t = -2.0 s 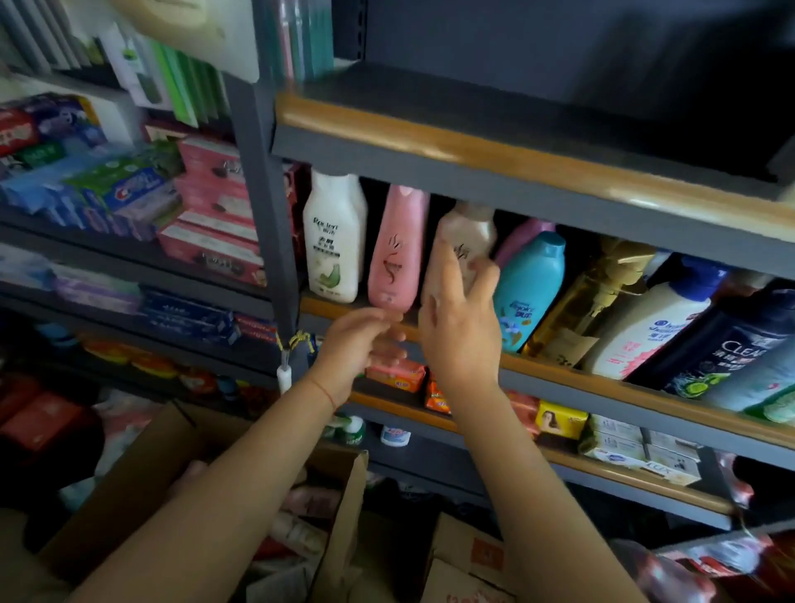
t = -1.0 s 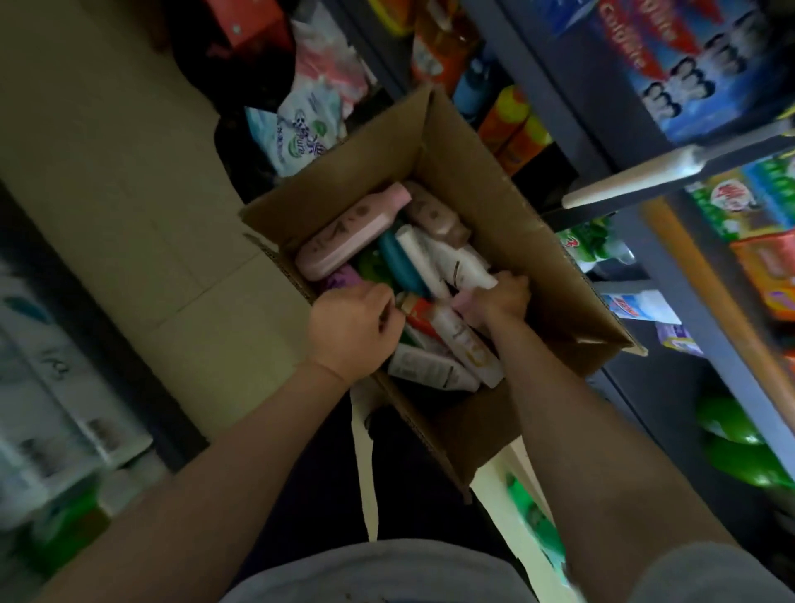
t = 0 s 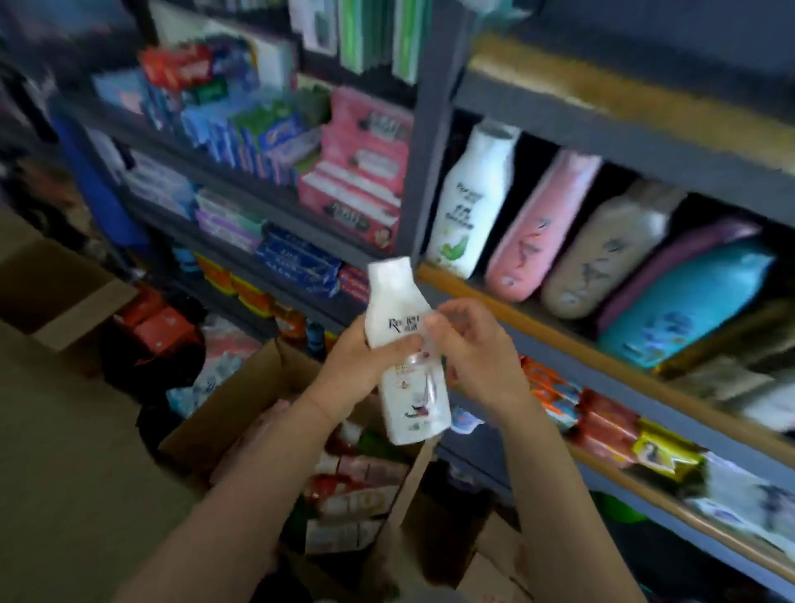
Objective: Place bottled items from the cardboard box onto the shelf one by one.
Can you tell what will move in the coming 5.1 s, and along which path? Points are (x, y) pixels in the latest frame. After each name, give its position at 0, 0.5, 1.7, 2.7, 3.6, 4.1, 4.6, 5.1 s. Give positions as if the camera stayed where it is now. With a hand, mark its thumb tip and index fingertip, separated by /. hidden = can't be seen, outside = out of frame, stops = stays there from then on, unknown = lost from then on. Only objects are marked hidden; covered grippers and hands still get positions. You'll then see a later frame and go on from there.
white Rocien shampoo bottle: (406, 354) (672, 261) (618, 264) hidden hidden hidden (630, 269) (630, 269)
pale pink bottle with pink cap: (350, 459) (350, 459) (350, 459) (350, 459) (352, 473) (329, 364) (483, 263) outside
left hand: (419, 341)/(411, 322) (671, 275)/(651, 229) (551, 299)/(576, 279) (276, 420)/(280, 426) (261, 452)/(261, 463) (329, 406)/(319, 377) (468, 231)/(487, 261) (542, 125)/(538, 23)
right hand: (426, 309)/(435, 316) (620, 291)/(665, 277) (543, 348)/(555, 317) (350, 415)/(351, 425) (332, 471)/(343, 471) (334, 335)/(326, 355) (471, 269)/(471, 250) outside

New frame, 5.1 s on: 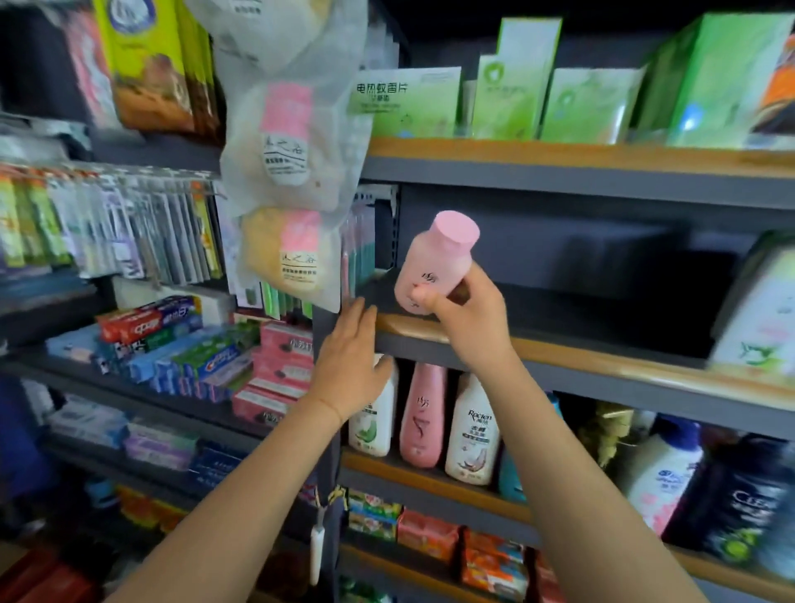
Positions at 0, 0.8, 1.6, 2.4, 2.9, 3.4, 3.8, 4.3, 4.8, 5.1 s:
pale pink bottle with pink cap: (435, 264) (383, 253) hidden hidden hidden hidden hidden hidden hidden hidden
left hand: (387, 351)/(371, 301) (383, 355)/(374, 307) outside outside outside outside outside outside outside outside
right hand: (418, 296)/(431, 265) (371, 265)/(393, 252) (246, 569)/(259, 579) outside outside outside outside outside outside outside

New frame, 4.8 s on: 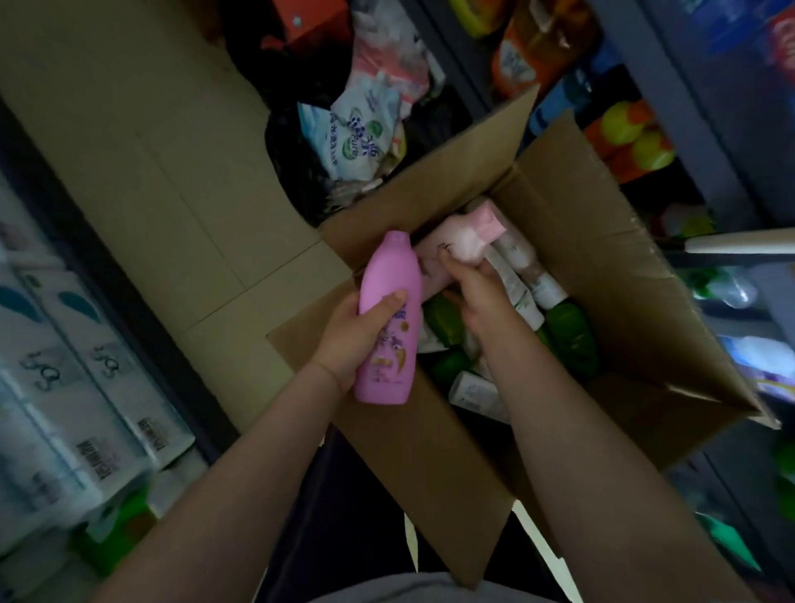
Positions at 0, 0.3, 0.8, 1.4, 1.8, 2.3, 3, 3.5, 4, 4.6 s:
bright magenta shampoo bottle: (389, 320) (481, 336) hidden hidden hidden hidden hidden hidden hidden hidden
pale pink bottle with pink cap: (450, 250) (607, 342) hidden hidden hidden hidden hidden hidden hidden hidden
left hand: (404, 293)/(398, 297) (507, 299)/(495, 292) unknown
right hand: (439, 253)/(444, 246) (638, 281)/(600, 288) unknown

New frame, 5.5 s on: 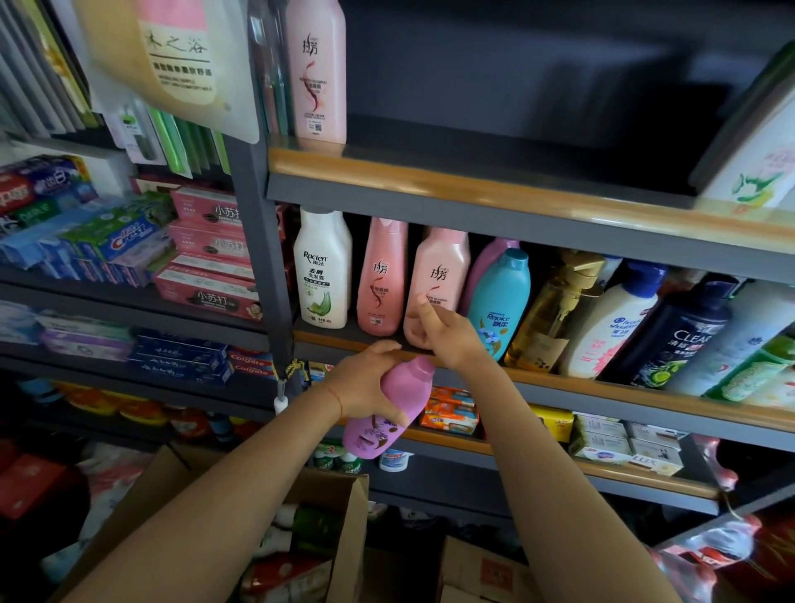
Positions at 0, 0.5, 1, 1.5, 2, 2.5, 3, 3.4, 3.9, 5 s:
white Rocien shampoo bottle: (444, 244) (444, 244) (444, 244) (457, 317) (467, 311) (471, 301) (466, 297) (464, 296) (458, 301) (450, 301)
bright magenta shampoo bottle: (389, 408) (403, 381) (457, 362) (493, 372) (494, 361) (506, 343) (493, 321) (492, 312) (491, 314) (490, 301)
pale pink bottle with pink cap: (435, 286) outside stops
left hand: (408, 419)/(410, 352) (424, 390)/(413, 348) (491, 365)/(472, 345) (440, 373)/(451, 346) (444, 354)/(451, 325) (470, 344)/(463, 321) (459, 333)/(462, 322) (465, 339)/(463, 322) (471, 353)/(461, 324) (481, 339)/(463, 315)
right hand: (420, 295)/(408, 321) (416, 345)/(416, 355) (437, 386)/(479, 361) (470, 375)/(520, 369) (471, 369)/(523, 364) (479, 349)/(539, 341) (467, 329)/(527, 325) (462, 321)/(523, 325) (469, 343)/(507, 351) (480, 349)/(492, 337)

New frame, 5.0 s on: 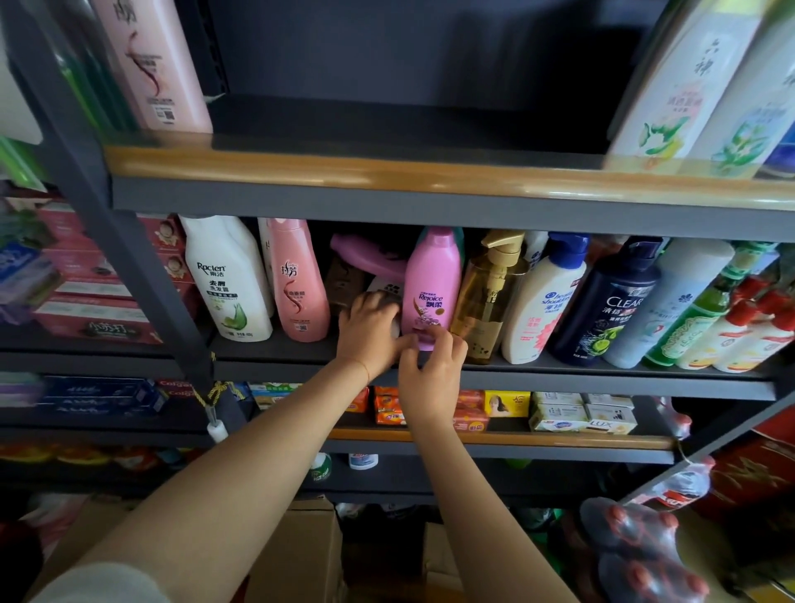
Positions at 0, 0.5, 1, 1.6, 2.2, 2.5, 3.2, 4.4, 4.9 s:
white Rocien shampoo bottle: (385, 293) (377, 315) stops
pale pink bottle with pink cap: outside outside outside outside outside outside outside (363, 398) (310, 334)
left hand: (416, 332)/(397, 307) (374, 333)/(376, 333) (355, 562)/(362, 577) outside outside outside outside (390, 358)/(349, 372) (345, 337)/(304, 313)
right hand: (413, 345)/(426, 329) (419, 369)/(410, 367) (410, 580)/(403, 595) outside outside outside outside (380, 408)/(376, 399) (374, 370)/(359, 341)

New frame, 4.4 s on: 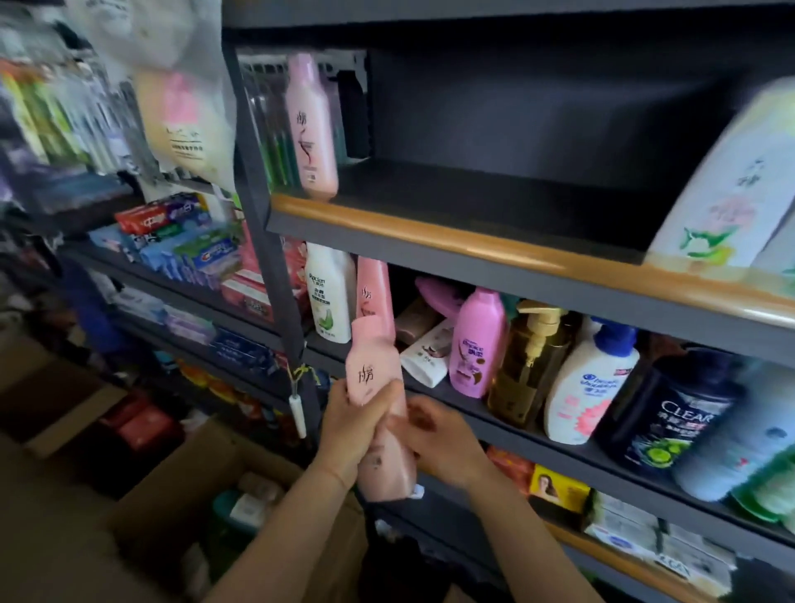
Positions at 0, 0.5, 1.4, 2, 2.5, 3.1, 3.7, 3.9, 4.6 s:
pale pink bottle with pink cap: (379, 408) (362, 346) (425, 326) (433, 320) (434, 315) (429, 335) hidden hidden hidden
small white bottle with printed label: (252, 511) (252, 511) (252, 511) (252, 511) (252, 511) (252, 511) (241, 510) (259, 515) (282, 527)
left hand: (403, 381)/(376, 384) (384, 356)/(358, 328) (428, 339)/(414, 310) (411, 331)/(412, 319) (414, 338)/(412, 315) (218, 550)/(230, 550) (174, 547)/(178, 555) (180, 537)/(186, 541) (226, 543)/(228, 544)
right hand: (384, 419)/(388, 413) (409, 394)/(407, 367) (416, 347)/(426, 343) (420, 366)/(440, 341) (410, 387)/(435, 343) (290, 517)/(287, 525) (239, 533)/(254, 510) (253, 548)/(279, 523) (274, 559)/(292, 560)

